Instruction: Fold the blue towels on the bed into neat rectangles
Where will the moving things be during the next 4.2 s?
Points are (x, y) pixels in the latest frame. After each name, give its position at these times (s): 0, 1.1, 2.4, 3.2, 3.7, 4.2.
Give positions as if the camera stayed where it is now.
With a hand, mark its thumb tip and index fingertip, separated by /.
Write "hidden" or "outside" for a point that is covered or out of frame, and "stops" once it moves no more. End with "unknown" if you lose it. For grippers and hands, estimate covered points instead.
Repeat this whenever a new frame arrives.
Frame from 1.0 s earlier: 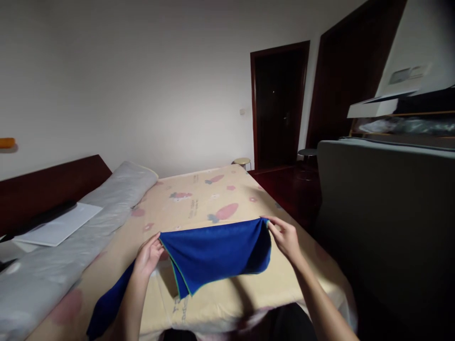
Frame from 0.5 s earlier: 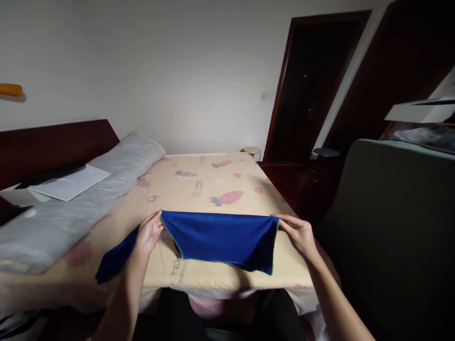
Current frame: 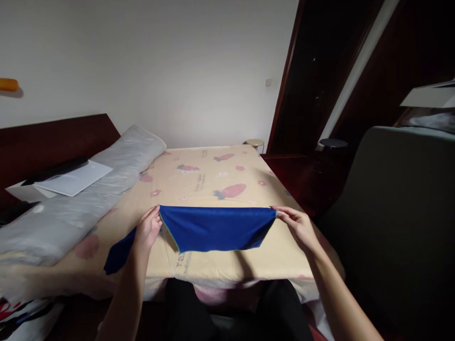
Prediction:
right hand: (277, 212)/(272, 209) (279, 212)/(282, 213) (275, 216)/(278, 215) (279, 214)/(282, 213) (275, 215)/(279, 216) (279, 217)/(283, 218)

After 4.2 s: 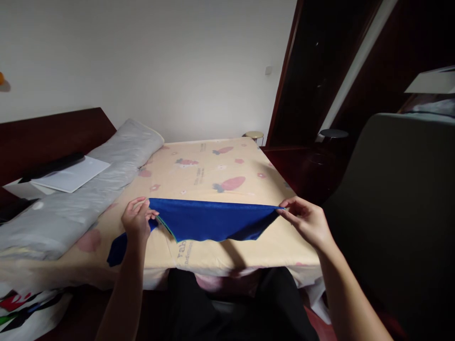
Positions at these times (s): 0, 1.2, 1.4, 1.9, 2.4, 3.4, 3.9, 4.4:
blue towel with green trim: (215, 221) (223, 217) (223, 230) stops
left hand: (151, 201)/(145, 199) (189, 227)/(187, 225) (189, 250)/(190, 249) (181, 254)/(187, 255) (181, 254)/(187, 255) (186, 255)/(185, 257) stops
right hand: (277, 208)/(281, 209) (266, 230)/(265, 229) (270, 249)/(266, 250) (270, 253)/(265, 254) (272, 253)/(268, 254) (267, 254)/(267, 256) stops

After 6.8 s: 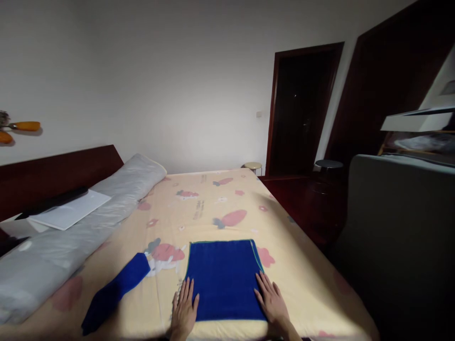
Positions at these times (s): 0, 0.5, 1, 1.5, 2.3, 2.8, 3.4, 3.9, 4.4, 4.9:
right hand: (254, 290)/(255, 274) (224, 287)/(226, 272) (233, 282)/(234, 268) (248, 279)/(248, 266) (249, 281)/(249, 266) (242, 282)/(239, 266) (221, 265)/(220, 254) (250, 257)/(252, 247) stops

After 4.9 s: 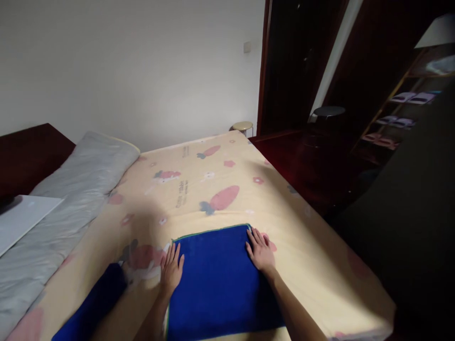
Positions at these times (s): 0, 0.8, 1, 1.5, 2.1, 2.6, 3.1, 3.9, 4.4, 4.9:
left hand: (182, 257)/(181, 245) (164, 311)/(169, 290) (164, 325)/(171, 301) outside/(192, 315) (163, 340)/(174, 333) outside/(172, 337) outside/(171, 340) (163, 337)/(170, 325) (165, 340)/(171, 325) (167, 337)/(173, 323)
right hand: (247, 243)/(248, 230) (263, 270)/(258, 253) (276, 282)/(264, 262) (280, 331)/(261, 309) (285, 304)/(278, 307) (290, 308)/(282, 308) (291, 314)/(282, 308) (285, 302)/(279, 300) (255, 338)/(238, 306) outside

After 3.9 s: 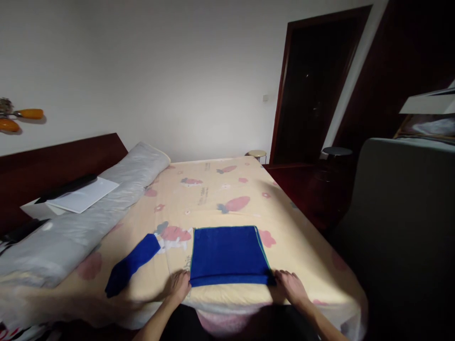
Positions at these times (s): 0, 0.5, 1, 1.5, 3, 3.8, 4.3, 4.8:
left hand: (186, 283)/(190, 279) (186, 285)/(190, 281) (188, 285)/(191, 280) (187, 282)/(192, 273) (203, 310)/(207, 278) (202, 309)/(207, 278) (204, 299)/(208, 276) (198, 291)/(209, 280)
right hand: (279, 278)/(275, 279) (254, 290)/(243, 270) (199, 316)/(195, 284) (211, 305)/(206, 281) (244, 295)/(238, 279) (259, 287)/(257, 271) (255, 296)/(248, 284) (267, 289)/(265, 279)

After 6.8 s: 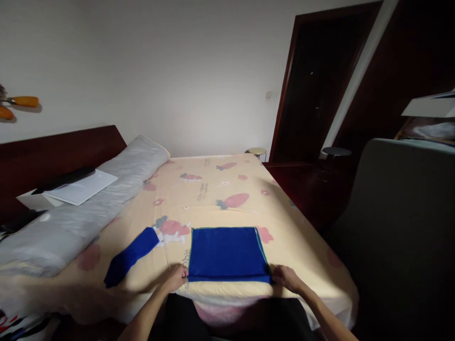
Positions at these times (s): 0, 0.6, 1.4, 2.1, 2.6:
left hand: (182, 280)/(187, 277) (186, 273)/(190, 267) (187, 271)/(194, 263) (205, 296)/(214, 271) (201, 298)/(203, 270)

